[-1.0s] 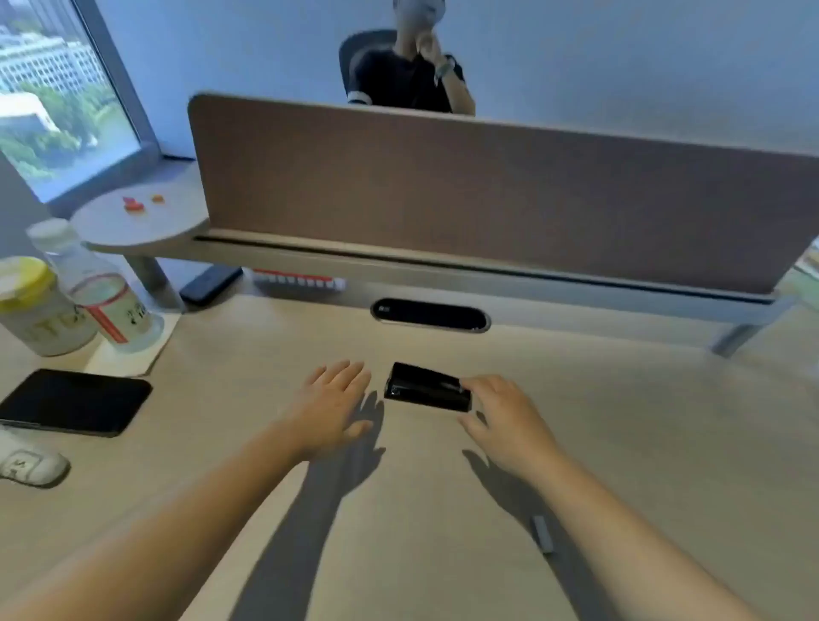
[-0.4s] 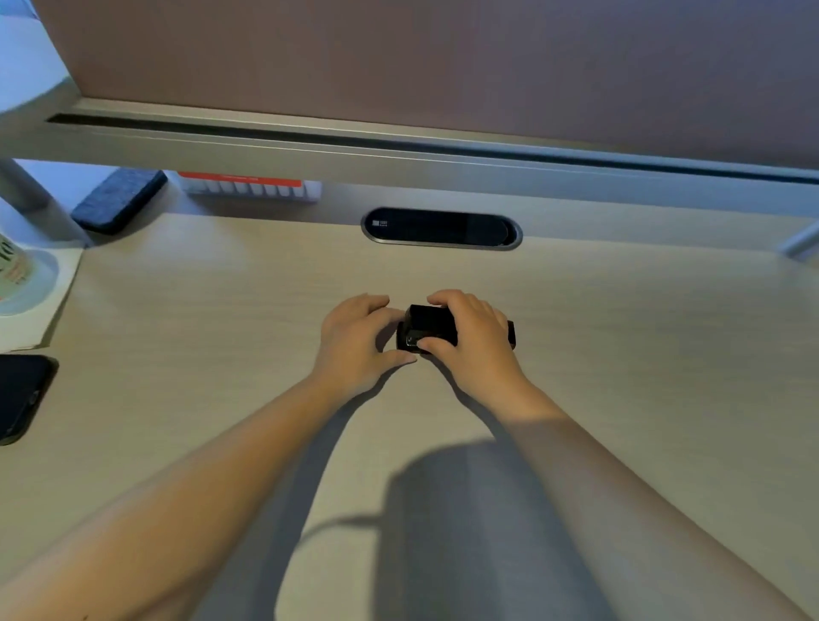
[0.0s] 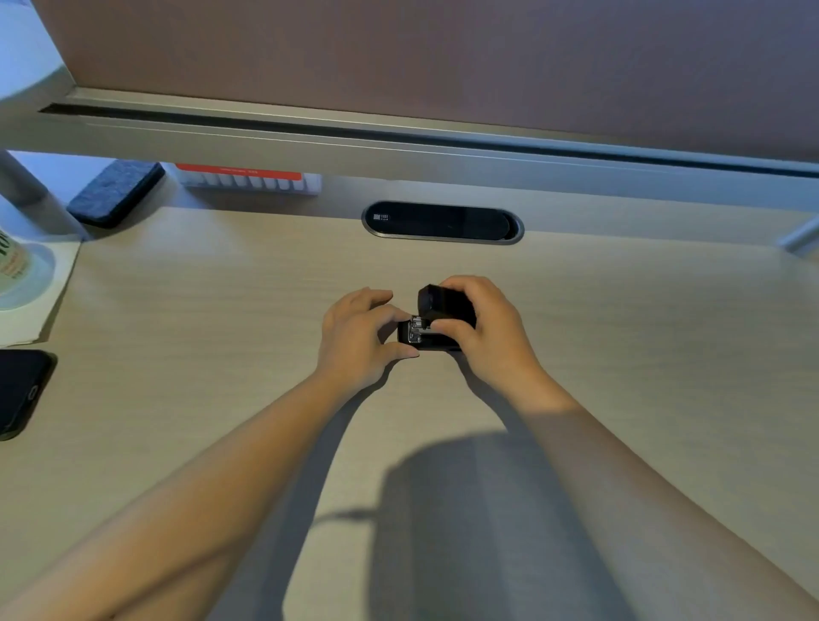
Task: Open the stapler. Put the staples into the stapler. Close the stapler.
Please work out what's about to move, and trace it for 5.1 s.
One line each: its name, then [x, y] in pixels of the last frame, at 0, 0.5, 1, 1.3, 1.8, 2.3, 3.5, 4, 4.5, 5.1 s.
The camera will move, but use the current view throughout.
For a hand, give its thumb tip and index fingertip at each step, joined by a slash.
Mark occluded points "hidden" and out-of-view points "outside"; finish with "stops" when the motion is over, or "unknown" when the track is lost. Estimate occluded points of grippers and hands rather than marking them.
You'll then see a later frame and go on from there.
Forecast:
black stapler: [445, 325] [483, 331] [492, 343] [525, 370] [554, 488] outside outside outside outside outside
silver strip of staples: [618, 499] [618, 499] [618, 499] [612, 522] [600, 566] outside outside hidden hidden hidden
left hand: [416, 348]/[406, 316] [414, 347]/[404, 317] [423, 366]/[411, 333] [453, 391]/[439, 356] [477, 509]/[461, 474] outside/[464, 620] outside/[462, 607] outside/[408, 576] outside/[407, 575] outside/[421, 569]
right hand: [433, 316]/[431, 290] [572, 285]/[584, 254] [591, 336]/[635, 313] [575, 476]/[619, 404] [609, 579]/[607, 561] outside outside outside outside outside/[456, 613]

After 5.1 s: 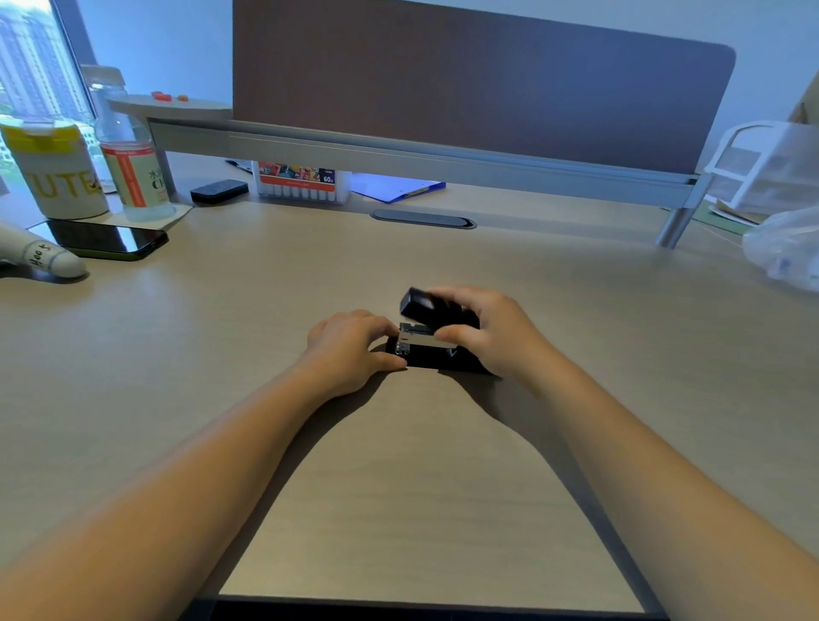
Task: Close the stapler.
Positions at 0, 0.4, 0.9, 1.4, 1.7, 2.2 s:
black stapler: [445, 332] [450, 336] [451, 343] [448, 331] [441, 280] [439, 241]
left hand: [406, 352]/[400, 329] [417, 362]/[405, 260] [408, 361]/[418, 298] [407, 343]/[395, 318] [408, 289]/[397, 277] [412, 249]/[401, 239]
right hand: [434, 322]/[419, 281] [462, 341]/[466, 294] [472, 361]/[478, 321] [477, 352]/[487, 320] [466, 296]/[474, 274] [458, 255]/[468, 234]

